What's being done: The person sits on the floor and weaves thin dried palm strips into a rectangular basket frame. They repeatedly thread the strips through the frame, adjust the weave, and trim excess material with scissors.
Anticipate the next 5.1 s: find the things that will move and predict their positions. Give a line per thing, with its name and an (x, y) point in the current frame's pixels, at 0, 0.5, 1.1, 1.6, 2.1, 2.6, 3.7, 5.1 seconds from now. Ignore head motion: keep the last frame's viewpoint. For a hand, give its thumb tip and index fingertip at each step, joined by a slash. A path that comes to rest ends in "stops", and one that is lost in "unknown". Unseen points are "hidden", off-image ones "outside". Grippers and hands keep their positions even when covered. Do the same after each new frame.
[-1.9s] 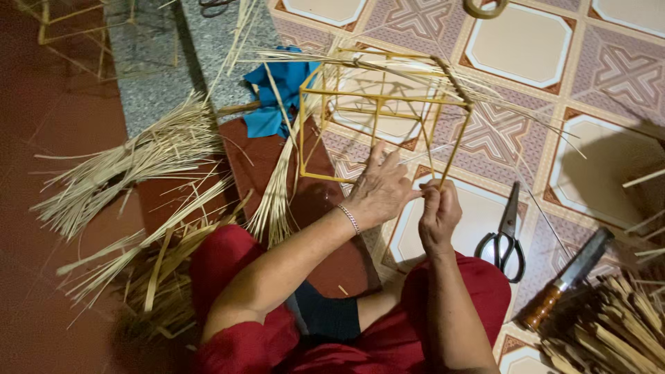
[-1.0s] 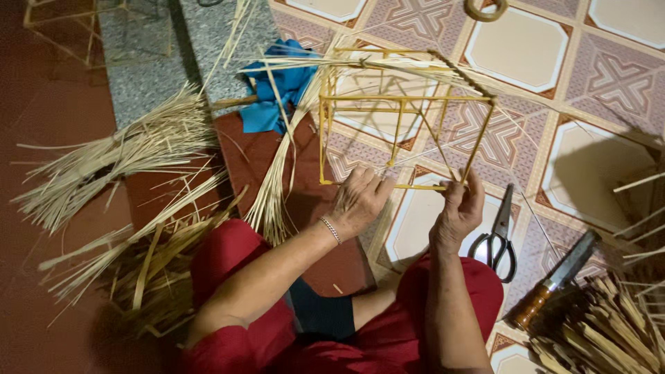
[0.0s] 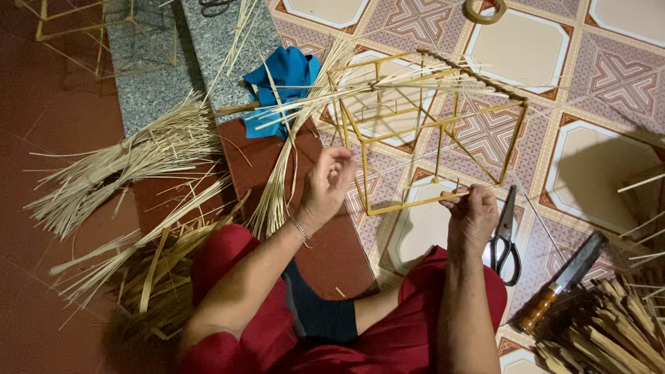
yellow bamboo frame with tied strips: (426, 130) (426, 130) (427, 131) (431, 131) (432, 130) (431, 134) (428, 135) (413, 114)
left hand: (352, 165)/(350, 157) (364, 160)/(367, 162) (373, 171)/(367, 176) (385, 195)/(384, 196) (389, 204)/(387, 202) (412, 187)/(412, 182) (435, 146)/(424, 151) (461, 142)/(447, 152)
right hand: (479, 189)/(472, 191) (482, 191)/(465, 180) (410, 200)/(404, 203) (421, 199)/(414, 203) (421, 198)/(409, 204) (422, 202)/(405, 209) (413, 203)/(401, 212) (404, 207)/(414, 205)

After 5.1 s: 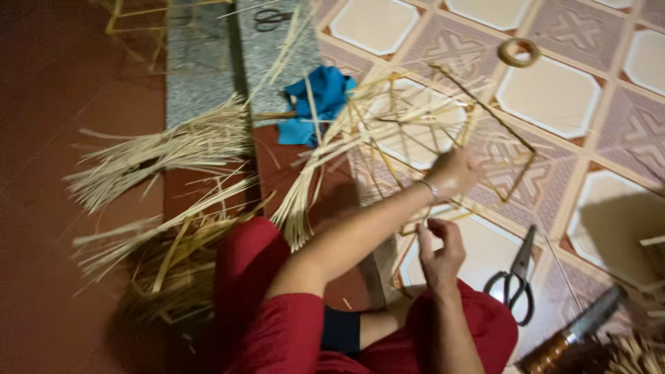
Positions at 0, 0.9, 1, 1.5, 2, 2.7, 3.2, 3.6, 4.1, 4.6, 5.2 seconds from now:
yellow bamboo frame with tied strips: (442, 140) (410, 158) (404, 156) (398, 152) (433, 162) (464, 144) (475, 130) (460, 133) (441, 122) (436, 145) (434, 149)
left hand: (486, 172)/(472, 179) (391, 221)/(388, 226) (408, 201)/(403, 188) (405, 167)/(406, 160) (409, 186)/(412, 181) (438, 223)/(441, 221) (443, 210)/(443, 203) (434, 209)/(421, 200) (417, 212)/(408, 210) (433, 205)/(423, 208) (433, 209)/(421, 213)
right hand: (424, 225)/(434, 225) (439, 217)/(442, 205) (430, 215)/(431, 204) (444, 195)/(444, 185) (537, 220)/(543, 208) (553, 246)/(522, 222) (568, 243)/(537, 239) (556, 235)/(539, 237) (553, 231)/(551, 204) (484, 213)/(480, 201) (499, 220)/(515, 214)

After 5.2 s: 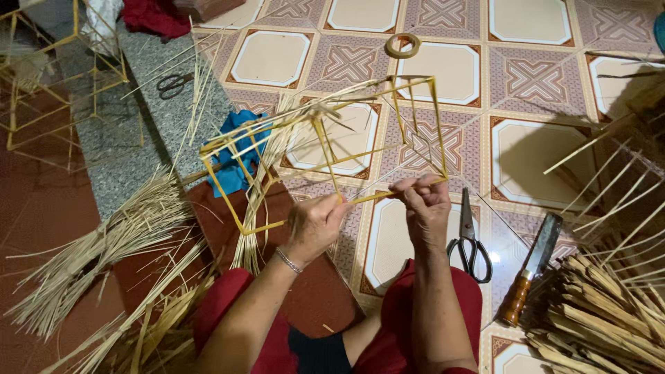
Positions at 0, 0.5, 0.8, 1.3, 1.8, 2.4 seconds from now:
yellow bamboo frame with tied strips: (332, 148) (338, 120) (326, 150) (325, 151) (324, 172) (330, 180)
left hand: (349, 202)/(342, 209) (353, 178)/(338, 193) (345, 105)/(306, 140) (323, 135)/(309, 151) (330, 198)/(327, 204) (311, 217)/(309, 219)
right hand: (410, 191)/(421, 181) (438, 162)/(448, 157) (472, 76)/(473, 71) (391, 107)/(396, 105) (391, 180)/(396, 180) (397, 197)/(399, 200)

